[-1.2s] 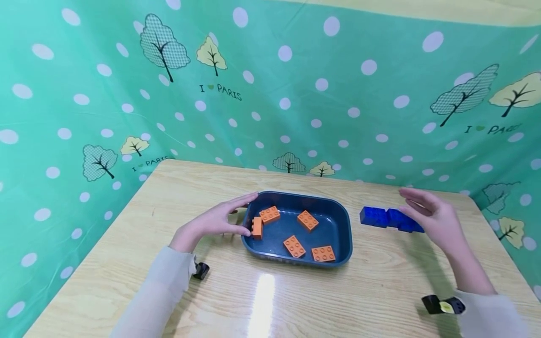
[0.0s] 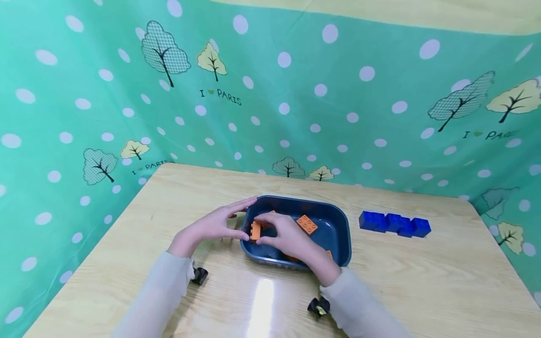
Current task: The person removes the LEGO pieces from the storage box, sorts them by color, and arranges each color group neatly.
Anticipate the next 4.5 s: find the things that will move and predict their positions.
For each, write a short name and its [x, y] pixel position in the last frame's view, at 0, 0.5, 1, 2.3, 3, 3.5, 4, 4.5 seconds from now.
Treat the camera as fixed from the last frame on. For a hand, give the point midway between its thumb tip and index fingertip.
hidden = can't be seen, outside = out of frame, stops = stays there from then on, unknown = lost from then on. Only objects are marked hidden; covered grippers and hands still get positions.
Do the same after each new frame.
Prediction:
orange LEGO brick: [255, 230] [261, 236] [323, 217] [369, 242] stops
orange LEGO brick: [291, 257] [291, 257] [291, 257] [291, 257] [291, 257] [293, 250] [291, 248] [291, 240]
right hand: [253, 231] [258, 234] [326, 217] [374, 243] [335, 234] [292, 249] [290, 250] [289, 242]

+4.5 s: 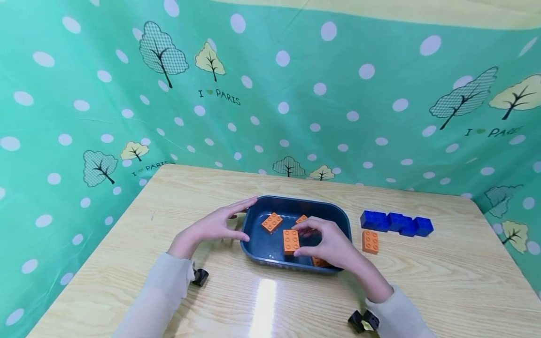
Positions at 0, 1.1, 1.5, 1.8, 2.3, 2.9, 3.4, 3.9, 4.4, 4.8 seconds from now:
orange LEGO brick: [291, 241] [384, 237] [385, 245] stops
orange LEGO brick: [271, 223] [271, 223] [271, 223] [271, 223] [271, 223] [271, 223] [268, 223] [262, 231] [267, 225] [319, 218]
right hand: [289, 243] [388, 239] [387, 248] [386, 246] [384, 241] [283, 230] [268, 226] [257, 233] [264, 227] [319, 219]

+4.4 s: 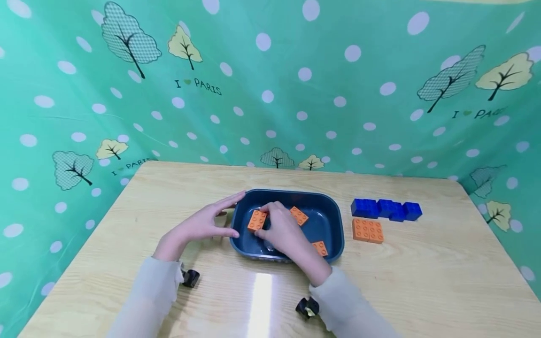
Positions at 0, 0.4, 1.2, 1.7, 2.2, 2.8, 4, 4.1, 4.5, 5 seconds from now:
orange LEGO brick: [257, 221] [310, 211] [393, 238] [389, 235] stops
orange LEGO brick: [320, 249] [320, 249] [320, 249] [320, 249] [320, 249] [320, 249] [272, 242] [272, 239] [287, 230] [358, 220]
right hand: [254, 223] [310, 212] [396, 240] [388, 238] [389, 232] [316, 236] [271, 245] [270, 241] [286, 232] [361, 220]

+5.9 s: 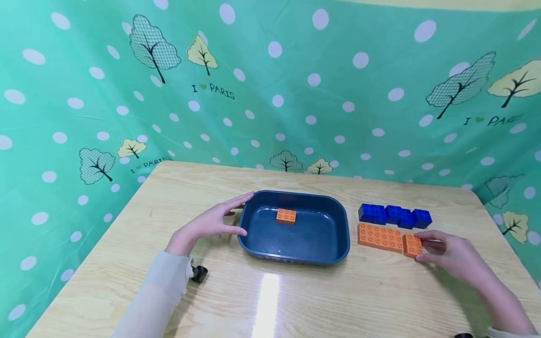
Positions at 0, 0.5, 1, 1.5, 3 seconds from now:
orange LEGO brick: [287, 216] [287, 216] [287, 216] [284, 217] [387, 216]
right hand: [415, 247] [411, 243] [359, 221] [280, 220] [388, 218]

